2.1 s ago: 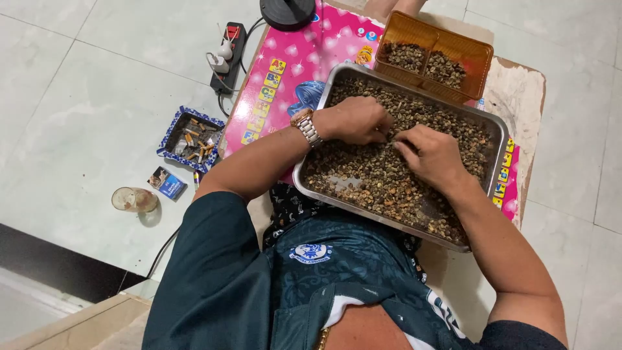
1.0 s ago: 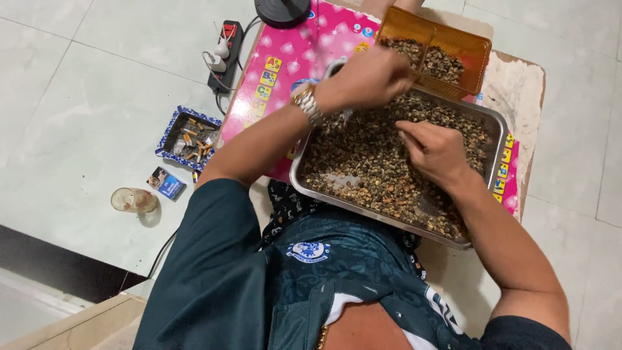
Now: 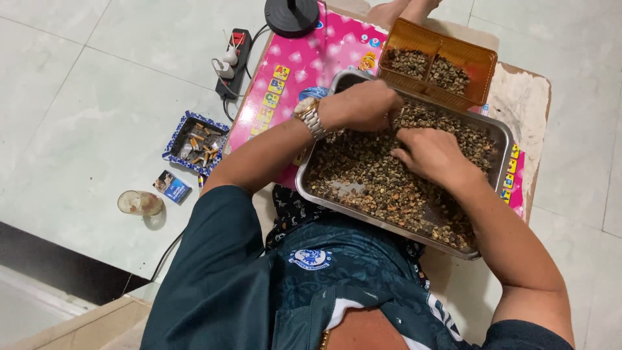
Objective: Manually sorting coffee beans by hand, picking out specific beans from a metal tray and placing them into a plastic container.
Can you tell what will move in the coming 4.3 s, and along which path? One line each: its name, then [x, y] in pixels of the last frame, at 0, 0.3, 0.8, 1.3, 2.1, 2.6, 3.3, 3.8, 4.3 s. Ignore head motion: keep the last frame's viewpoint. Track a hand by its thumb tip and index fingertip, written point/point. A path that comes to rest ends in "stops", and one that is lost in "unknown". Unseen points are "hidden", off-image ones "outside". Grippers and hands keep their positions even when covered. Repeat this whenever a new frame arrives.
left hand: [385, 118]/[387, 120] [447, 49]/[434, 48] [392, 113]/[392, 114] [374, 143]/[371, 130] [433, 60]/[431, 58] [379, 119]/[377, 112] [374, 176]/[381, 166] [379, 174]/[371, 169] [389, 131]/[390, 128]
right hand: [398, 153]/[406, 147] [397, 150]/[400, 145] [454, 51]/[456, 61] [403, 156]/[411, 142] [399, 149]/[401, 146] [437, 85]/[436, 72] [418, 196]/[427, 182] [405, 170]/[401, 161] [408, 130]/[412, 125]

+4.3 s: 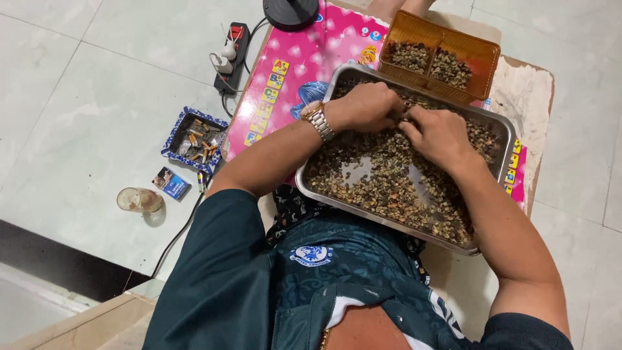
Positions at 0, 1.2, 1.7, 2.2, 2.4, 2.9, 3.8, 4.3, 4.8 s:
left hand: [389, 124]/[390, 121] [389, 123]/[387, 118] [404, 108]/[398, 105] [404, 100]/[388, 101] [404, 105]/[386, 102] [408, 105]/[383, 112] [406, 94]/[392, 105] [390, 125]/[389, 120] [395, 86]/[392, 92]
right hand: [408, 122]/[412, 117] [425, 109]/[417, 103] [406, 119]/[408, 116] [434, 106]/[420, 110] [414, 113]/[412, 112] [407, 120]/[408, 114] [407, 122]/[411, 121] [448, 118]/[425, 126] [401, 130]/[404, 120]

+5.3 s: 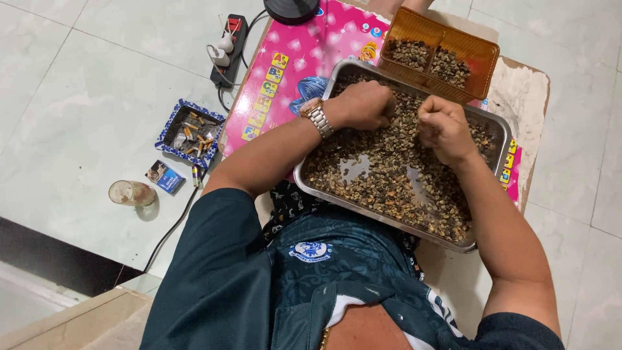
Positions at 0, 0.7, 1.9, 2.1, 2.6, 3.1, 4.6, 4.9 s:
left hand: [386, 122]/[381, 121] [403, 97]/[395, 102] [404, 100]/[381, 105] [428, 80]/[394, 86] [441, 75]/[411, 84] [482, 39]/[461, 45] [432, 35]/[431, 24] [380, 117]/[380, 109]
right hand: [423, 115]/[422, 122] [432, 106]/[421, 110] [402, 130]/[402, 120] [398, 139]/[402, 130] [400, 132]/[396, 129] [405, 131]/[399, 127] [400, 147]/[407, 130] [408, 139]/[410, 139]

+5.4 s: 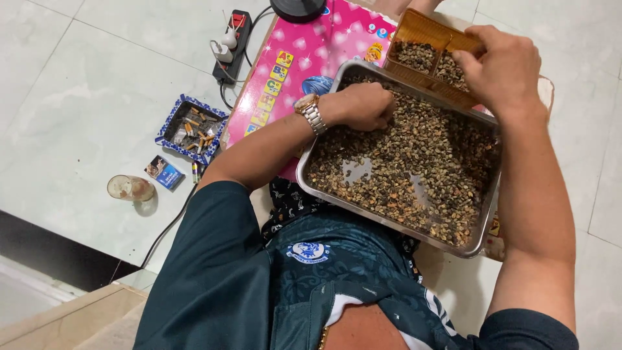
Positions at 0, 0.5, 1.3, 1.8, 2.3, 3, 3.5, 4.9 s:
left hand: [378, 121]/[379, 123] [408, 84]/[403, 94] [383, 129]/[383, 127] [391, 124]/[391, 123] [429, 43]/[430, 47] [415, 59]/[412, 63] [373, 124]/[365, 129] [372, 169]/[386, 154]
right hand: [463, 53]/[467, 31] [402, 160]/[410, 135] [441, 91]/[435, 87] [412, 141]/[419, 121] [406, 161]/[412, 155] [442, 96]/[438, 95] [434, 100]/[435, 89] [404, 188]/[408, 159]

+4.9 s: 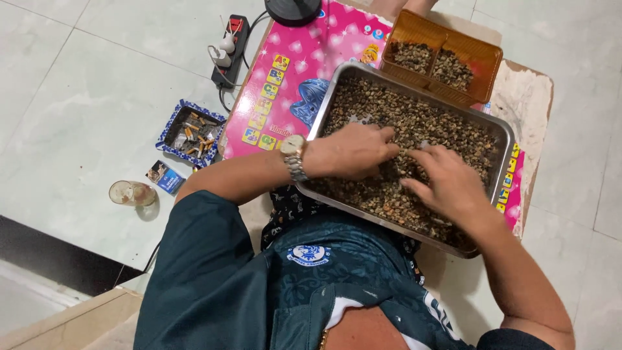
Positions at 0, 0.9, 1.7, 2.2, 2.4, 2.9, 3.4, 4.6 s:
left hand: [374, 164]/[387, 148] [398, 115]/[401, 109] [398, 103]/[402, 103] [408, 116]/[404, 111] [424, 97]/[398, 103] [392, 114]/[389, 114] [408, 105]/[399, 103] [420, 98]/[400, 107]
right hand: [407, 183]/[411, 154] [419, 123]/[429, 109] [424, 102]/[426, 105] [416, 115]/[419, 115] [433, 93]/[433, 101] [408, 125]/[411, 118] [415, 114]/[411, 104] [410, 109]/[423, 129]

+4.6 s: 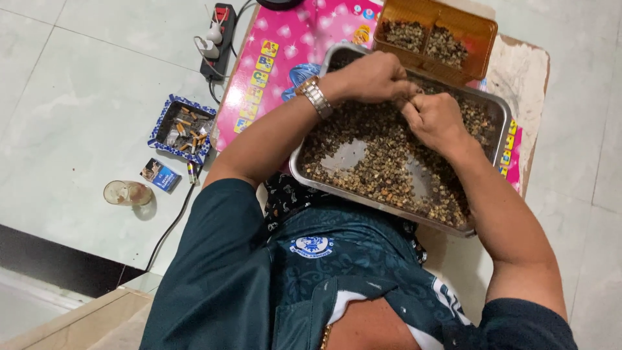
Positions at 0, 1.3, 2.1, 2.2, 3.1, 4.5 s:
left hand: [412, 90]/[392, 100] [378, 143]/[387, 122] [400, 104]/[402, 105] [400, 99]/[401, 106] [399, 109]/[390, 115] [383, 118]/[382, 118]
right hand: [402, 102]/[416, 121] [408, 132]/[415, 106] [420, 101]/[419, 117] [420, 102]/[417, 115] [405, 123]/[408, 121] [433, 59]/[436, 69]

